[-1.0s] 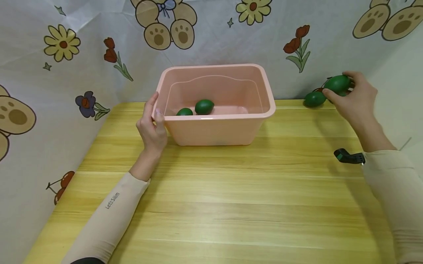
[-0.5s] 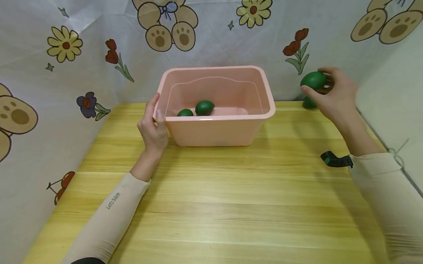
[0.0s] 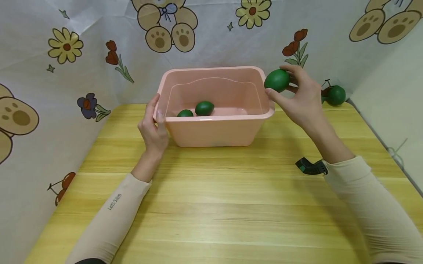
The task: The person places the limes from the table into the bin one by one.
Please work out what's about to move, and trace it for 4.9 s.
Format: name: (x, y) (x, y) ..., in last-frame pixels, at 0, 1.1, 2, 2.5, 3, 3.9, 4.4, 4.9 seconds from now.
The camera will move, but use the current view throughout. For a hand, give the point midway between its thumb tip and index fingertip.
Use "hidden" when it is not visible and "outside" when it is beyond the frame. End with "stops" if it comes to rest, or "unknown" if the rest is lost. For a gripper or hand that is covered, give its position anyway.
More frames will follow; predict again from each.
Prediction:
green lime: (277, 81) (240, 110) stops
green lime: (311, 101) (311, 101) (311, 101) (311, 101) (311, 101) (308, 101) (306, 105) (291, 91)
right hand: (277, 78) (225, 107) (290, 83) (310, 90) (324, 94) (310, 97) (309, 99) (294, 87)

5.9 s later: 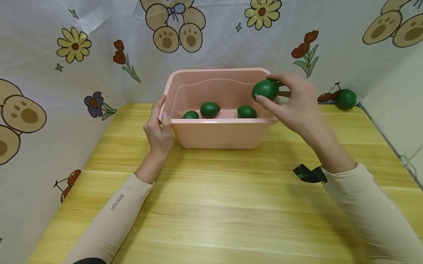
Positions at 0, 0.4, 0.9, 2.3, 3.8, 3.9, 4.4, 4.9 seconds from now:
green lime: (265, 91) (250, 90) hidden hidden hidden hidden hidden hidden
green lime: (346, 100) (346, 100) (346, 100) (346, 100) (348, 98) (348, 98) (347, 102) (336, 105)
right hand: (266, 89) (249, 90) (273, 79) (350, 108) (354, 95) (353, 95) (352, 99) (341, 103)

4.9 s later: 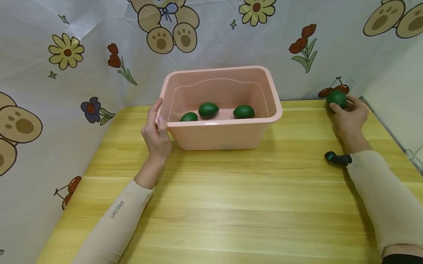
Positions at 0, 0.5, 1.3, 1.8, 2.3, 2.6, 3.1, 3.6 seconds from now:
green lime: (336, 100) (320, 90) (268, 73) (246, 96) (246, 101) stops
right hand: (342, 98) (326, 87) (272, 70) (255, 77) (262, 76) (263, 77) (263, 72) (298, 81)

